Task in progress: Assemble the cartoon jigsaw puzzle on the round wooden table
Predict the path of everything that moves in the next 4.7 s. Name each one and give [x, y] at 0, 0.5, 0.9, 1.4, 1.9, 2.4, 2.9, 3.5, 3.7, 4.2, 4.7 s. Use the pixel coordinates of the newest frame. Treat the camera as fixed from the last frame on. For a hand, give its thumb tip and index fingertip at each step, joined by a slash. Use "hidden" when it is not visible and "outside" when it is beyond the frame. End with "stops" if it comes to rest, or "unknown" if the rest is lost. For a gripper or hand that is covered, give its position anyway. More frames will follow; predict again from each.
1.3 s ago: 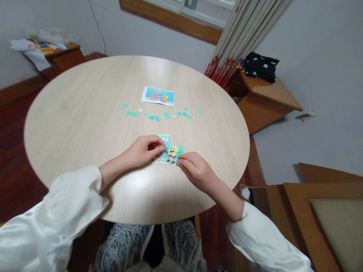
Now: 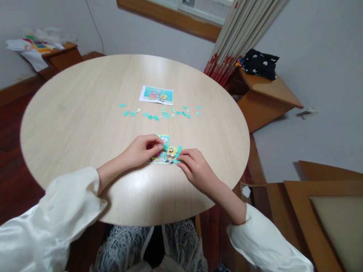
turquoise puzzle piece: [176, 161] [194, 132] [193, 127] stops
turquoise puzzle piece: [164, 147] [158, 136] [158, 135] [163, 142] [162, 144] [162, 145] [147, 143] [147, 150] stops
left hand: [164, 148]/[164, 150] [158, 135]/[158, 134] [156, 135]/[156, 133] [158, 138]/[158, 136] [162, 145]/[160, 141] [161, 148]/[162, 142] [147, 149]/[151, 145] [147, 153]/[152, 153] [147, 152]/[151, 153] [147, 154]/[151, 154] [148, 154]/[146, 151]
right hand: [178, 163]/[175, 161] [195, 133]/[191, 136] [192, 129]/[188, 128] [165, 142]/[160, 142] [163, 144]/[159, 143] [160, 142]/[157, 141] [169, 137]/[164, 134] [168, 141]/[160, 140] stops

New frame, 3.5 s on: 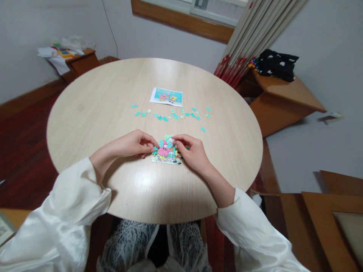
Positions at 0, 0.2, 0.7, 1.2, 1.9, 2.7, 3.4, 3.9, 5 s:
left hand: [156, 152]/[160, 152] [156, 152]/[159, 153] [155, 154]/[159, 154] [156, 153]/[155, 150] [159, 150]/[150, 150] [145, 123]/[139, 132] [127, 107]/[129, 108] [128, 111]/[132, 110] [140, 117]/[141, 116]
right hand: [176, 142]/[169, 140] [176, 142]/[169, 141] [176, 143]/[167, 142] [177, 142]/[168, 141] [198, 131]/[192, 128] [218, 128]/[212, 122] [210, 119]/[207, 113] [208, 119]/[206, 115] [209, 119]/[206, 116]

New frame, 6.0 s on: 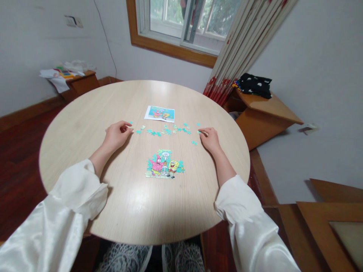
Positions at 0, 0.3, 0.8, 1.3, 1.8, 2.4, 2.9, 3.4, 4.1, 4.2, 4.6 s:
left hand: [132, 130]/[132, 128] [131, 129]/[131, 128] [129, 130]/[130, 129] [124, 128]/[128, 128] [122, 128]/[127, 128] [123, 129]/[127, 128] [123, 128]/[127, 128] [123, 127]/[126, 126] [99, 125]/[102, 119] [102, 124]/[103, 118] [108, 121]/[107, 118]

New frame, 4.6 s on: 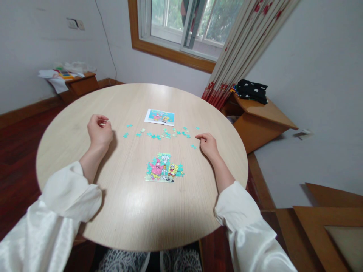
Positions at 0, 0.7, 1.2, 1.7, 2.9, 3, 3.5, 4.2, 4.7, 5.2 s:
left hand: [108, 124]/[107, 120] [111, 125]/[111, 123] [112, 127]/[112, 123] [113, 128]/[113, 124] [111, 130]/[114, 125] [111, 129]/[114, 124] [117, 125]/[114, 123] stops
right hand: [202, 139]/[195, 138] [212, 137]/[208, 129] [212, 137]/[207, 130] [212, 137]/[207, 130] [211, 137]/[205, 132] [211, 137]/[205, 132] [210, 137]/[204, 132] [209, 137]/[203, 132] [209, 137]/[203, 132] [178, 137]/[178, 136]

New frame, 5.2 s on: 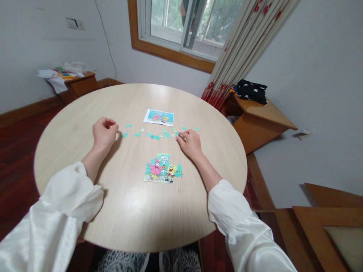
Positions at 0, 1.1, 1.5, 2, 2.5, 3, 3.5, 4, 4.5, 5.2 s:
partly assembled cartoon puzzle: [163, 168] [163, 168] [163, 168] [163, 168] [163, 168] [163, 168] [163, 168] [155, 169] stops
pale green puzzle piece: [174, 135] [173, 141] [171, 142] [174, 168] [176, 177] [175, 180] [176, 180] [168, 179] stops
right hand: [178, 137]/[177, 136] [173, 142]/[171, 140] [171, 143]/[172, 142] [173, 169]/[175, 169] [175, 178]/[175, 180] [176, 181]/[178, 180] [180, 171]/[185, 172] [169, 176]/[167, 163] [199, 141]/[195, 141] [202, 142]/[198, 142]

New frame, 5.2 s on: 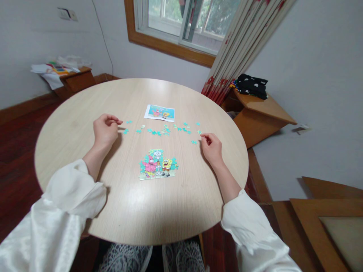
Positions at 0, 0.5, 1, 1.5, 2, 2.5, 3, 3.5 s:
pale green puzzle piece: [166, 130] [166, 130] [165, 131] [164, 132] [166, 122] [174, 172] stops
left hand: [115, 126]/[118, 120] [124, 124]/[125, 125] [123, 125]/[121, 125] [124, 124]/[122, 125] [123, 124]/[122, 125] [143, 132]/[142, 133] [170, 167]/[172, 168] [170, 168]/[173, 169]
right hand: [203, 138]/[199, 137] [202, 138]/[198, 138] [161, 132]/[162, 131] [164, 133]/[163, 132] [169, 126]/[165, 127] [183, 178]/[173, 173] [182, 178]/[174, 175] [180, 178]/[173, 177]

